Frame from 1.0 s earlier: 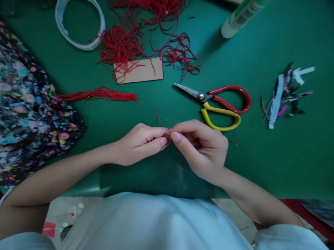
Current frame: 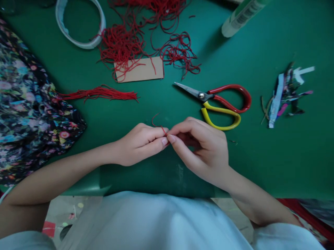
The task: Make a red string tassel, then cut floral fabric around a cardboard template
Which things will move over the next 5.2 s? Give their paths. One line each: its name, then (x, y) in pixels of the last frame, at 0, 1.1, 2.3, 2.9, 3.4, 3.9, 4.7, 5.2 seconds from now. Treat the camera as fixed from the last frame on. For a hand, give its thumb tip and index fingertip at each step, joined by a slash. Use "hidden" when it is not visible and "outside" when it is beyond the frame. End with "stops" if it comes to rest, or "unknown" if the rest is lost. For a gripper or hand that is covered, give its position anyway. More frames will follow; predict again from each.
small red string tassel: (166, 136) (163, 139) (162, 137) (160, 137) (166, 137) (165, 137) (162, 136) (160, 137)
left hand: (171, 139)/(156, 149) (171, 139)/(159, 149) (172, 139)/(159, 144) (170, 137)/(157, 142) (174, 142)/(159, 144) (169, 140)/(160, 142) (169, 147)/(157, 141) (166, 128)/(156, 136)
right hand: (170, 135)/(169, 140) (165, 139)/(166, 142) (160, 143)/(167, 136) (159, 136)/(163, 130) (169, 141)/(167, 131) (166, 143)/(168, 136) (162, 138)/(162, 132) (165, 139)/(163, 140)

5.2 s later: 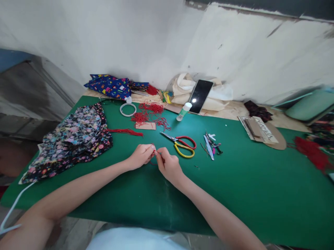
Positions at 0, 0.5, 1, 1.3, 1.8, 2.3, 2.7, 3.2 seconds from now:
small red string tassel: (154, 153) (152, 152) (154, 151) (153, 150) (146, 153) (144, 156) (146, 156) (154, 154)
left hand: (157, 146)/(152, 154) (154, 144)/(150, 151) (154, 147)/(157, 152) (153, 144)/(154, 150) (150, 139)/(145, 148) (150, 139)/(145, 148) (151, 140)/(147, 149) (154, 147)/(155, 148)

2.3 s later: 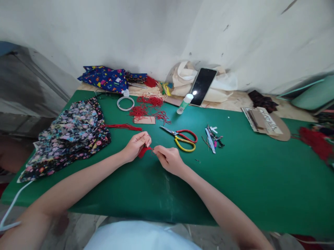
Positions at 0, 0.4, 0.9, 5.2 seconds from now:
small red string tassel: (144, 151) (146, 151) (154, 149) (147, 153)
left hand: (150, 134)/(145, 143) (150, 135)/(146, 144) (154, 142)/(155, 143) (155, 140)/(154, 147)

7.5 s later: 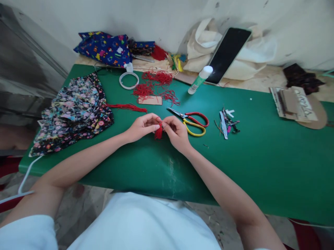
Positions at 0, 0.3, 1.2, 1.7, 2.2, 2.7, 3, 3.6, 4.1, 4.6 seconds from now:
small red string tassel: (159, 131) (158, 131) (157, 130) (153, 125) (152, 123) (151, 122) (154, 125) (155, 134) (154, 137) (155, 140)
left hand: (162, 127)/(160, 122) (162, 129)/(159, 122) (162, 129)/(158, 121) (158, 119)/(152, 116) (157, 117)/(150, 115) (157, 116)/(150, 115) (159, 121)/(154, 120) (163, 129)/(156, 127) (165, 132)/(160, 132) (165, 135)/(161, 135)
right hand: (163, 123)/(161, 125) (161, 124)/(160, 126) (164, 122)/(164, 127) (164, 121)/(164, 128) (167, 121)/(172, 132) (172, 152)/(175, 162) (169, 144)/(171, 151) (164, 129)/(165, 132) (165, 132)/(166, 135) (163, 137)/(166, 139)

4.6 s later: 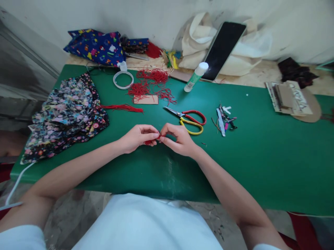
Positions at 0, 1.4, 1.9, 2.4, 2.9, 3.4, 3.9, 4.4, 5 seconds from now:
left hand: (162, 136)/(158, 135) (160, 132)/(155, 137) (163, 150)/(154, 152) (160, 130)/(154, 135) (160, 129)/(154, 135) (161, 131)/(154, 136) (160, 130)/(154, 133) (159, 130)/(154, 132) (159, 132)/(157, 132)
right hand: (160, 137)/(163, 139) (164, 128)/(167, 137) (157, 134)/(160, 139) (158, 133)/(159, 134) (160, 131)/(160, 135) (157, 139)/(156, 142) (161, 136)/(158, 138) (154, 132)/(155, 136) (153, 133)/(154, 133)

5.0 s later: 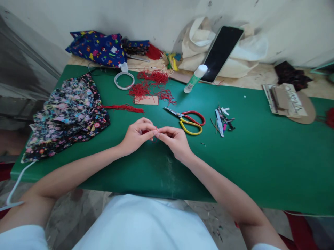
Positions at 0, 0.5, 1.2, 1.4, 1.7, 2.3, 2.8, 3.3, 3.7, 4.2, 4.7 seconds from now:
right hand: (154, 133)/(154, 133) (158, 132)/(160, 134) (157, 132)/(161, 134) (155, 134)/(159, 135) (158, 135)/(157, 136) (156, 133)/(158, 133) (157, 131)/(160, 135) (158, 133)/(159, 137) (156, 133)/(158, 135) (163, 127)/(172, 138) (171, 123)/(173, 136)

